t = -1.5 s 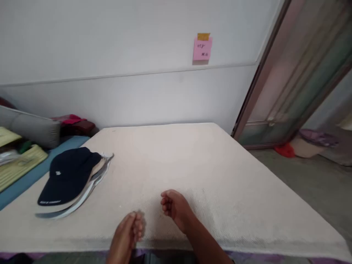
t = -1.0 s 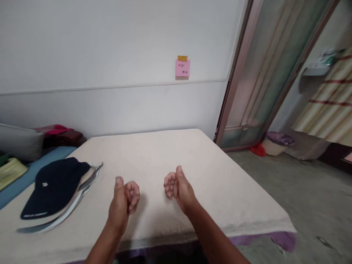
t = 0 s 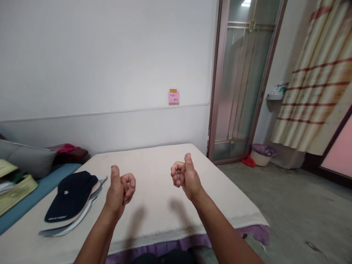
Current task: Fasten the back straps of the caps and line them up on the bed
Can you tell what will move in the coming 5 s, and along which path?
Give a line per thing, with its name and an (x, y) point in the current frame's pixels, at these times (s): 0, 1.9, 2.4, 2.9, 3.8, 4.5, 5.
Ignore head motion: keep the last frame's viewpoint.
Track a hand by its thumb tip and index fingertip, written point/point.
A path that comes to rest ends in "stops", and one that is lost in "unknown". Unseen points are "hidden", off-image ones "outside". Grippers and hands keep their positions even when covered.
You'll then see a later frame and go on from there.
navy baseball cap with white logo: (73, 194) (73, 194) (73, 194) (90, 183) (119, 166) (164, 184) (157, 199)
right hand: (188, 153)/(174, 173) (149, 211)/(147, 212) (146, 220)/(142, 223) (143, 220)/(141, 224) (145, 218)/(142, 218) (177, 173)/(171, 173) (169, 198)/(164, 193)

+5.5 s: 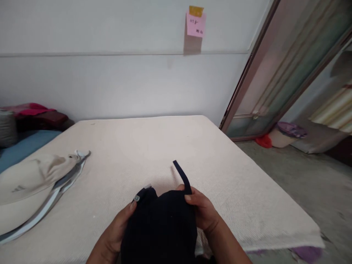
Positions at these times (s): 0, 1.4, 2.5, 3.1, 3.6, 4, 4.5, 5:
navy baseball cap with white logo: (159, 227) (160, 228) (169, 245) (166, 247) (168, 248) (170, 251) (172, 253) (172, 254)
left hand: (139, 199)/(140, 204) (149, 193)/(150, 188) (158, 202)/(161, 199) (155, 203)/(156, 201) (156, 203)/(158, 205) (159, 206)/(159, 211) (158, 206)/(156, 216) (161, 207)/(159, 218)
right hand: (187, 197)/(180, 193) (195, 173)/(192, 171) (173, 192)/(176, 198) (168, 197)/(170, 204) (169, 201)/(170, 207) (169, 207)/(171, 212) (170, 209)/(171, 214) (170, 210)/(171, 215)

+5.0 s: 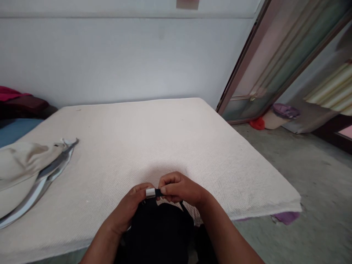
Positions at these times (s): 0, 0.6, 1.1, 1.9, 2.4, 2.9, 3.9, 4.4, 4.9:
left hand: (153, 189)/(151, 199) (155, 188)/(155, 193) (154, 189)/(153, 186) (153, 191)/(154, 191) (154, 195)/(155, 193) (155, 197)/(159, 190) (158, 196)/(157, 187) (157, 196)/(157, 193) (155, 201)/(157, 189)
right hand: (162, 191)/(163, 195) (160, 187)/(164, 191) (162, 187)/(164, 190) (160, 189)/(163, 192) (159, 192)/(160, 191) (159, 189)/(154, 186) (158, 192)/(164, 193) (165, 191)/(162, 188) (158, 194)/(160, 190)

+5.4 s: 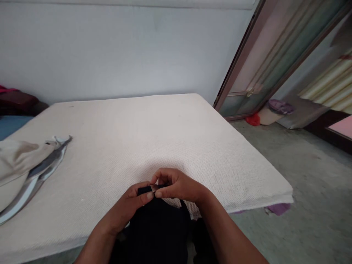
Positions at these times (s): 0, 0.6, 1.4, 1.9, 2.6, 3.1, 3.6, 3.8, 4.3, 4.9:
navy baseball cap with white logo: (158, 230) (159, 230) (159, 230) (159, 229) (157, 226) (161, 225) (161, 223) (162, 223) stops
left hand: (154, 193)/(158, 184) (149, 184)/(153, 191) (154, 187)/(154, 196) (153, 183)/(153, 192) (148, 184)/(147, 187) (151, 185)/(153, 188) (155, 182)/(156, 187) (155, 183)/(157, 182) (158, 184)/(149, 183) (154, 180)/(150, 187)
right hand: (155, 195)/(153, 186) (155, 196)/(152, 189) (154, 195)/(153, 188) (155, 192)/(152, 186) (161, 180)/(159, 178) (162, 176)/(159, 174) (162, 171)/(163, 172) (162, 174)/(161, 174) (158, 182)/(159, 181) (158, 174)/(161, 176)

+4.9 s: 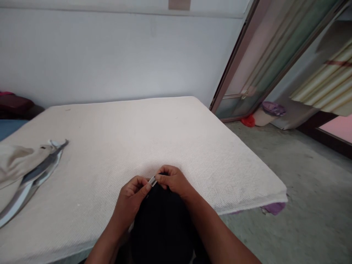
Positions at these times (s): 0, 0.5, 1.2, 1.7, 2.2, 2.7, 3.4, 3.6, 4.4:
navy baseball cap with white logo: (161, 224) (163, 225) (163, 227) (163, 227) (163, 228) (164, 230) (164, 230) (163, 230) (160, 229)
left hand: (152, 183)/(148, 190) (150, 186)/(146, 192) (151, 184)/(156, 188) (147, 186)/(150, 188) (149, 190)/(145, 189) (150, 192)/(146, 194) (153, 186)/(159, 191) (150, 185)/(153, 194) (150, 186)/(146, 196)
right hand: (155, 177)/(158, 179) (156, 177)/(159, 178) (153, 181)/(155, 182) (151, 189)/(149, 184) (151, 189)/(150, 185) (151, 190)/(150, 186) (150, 190)/(148, 188) (153, 182)/(150, 182) (153, 182)/(153, 181)

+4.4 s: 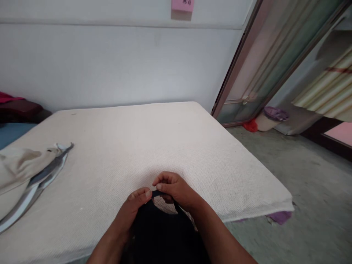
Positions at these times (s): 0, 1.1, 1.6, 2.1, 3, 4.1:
navy baseball cap with white logo: (163, 235) (163, 198) (166, 187) (152, 177) (157, 167) (151, 162)
left hand: (153, 190)/(149, 201) (129, 188)/(141, 189) (140, 197)/(136, 186) (126, 171)/(132, 163) (144, 175)/(141, 159) (141, 170)/(141, 155)
right hand: (156, 187)/(156, 186) (186, 159)/(181, 159) (192, 158)/(189, 157) (184, 169)/(179, 165) (192, 161)/(184, 159) (185, 167)/(184, 171)

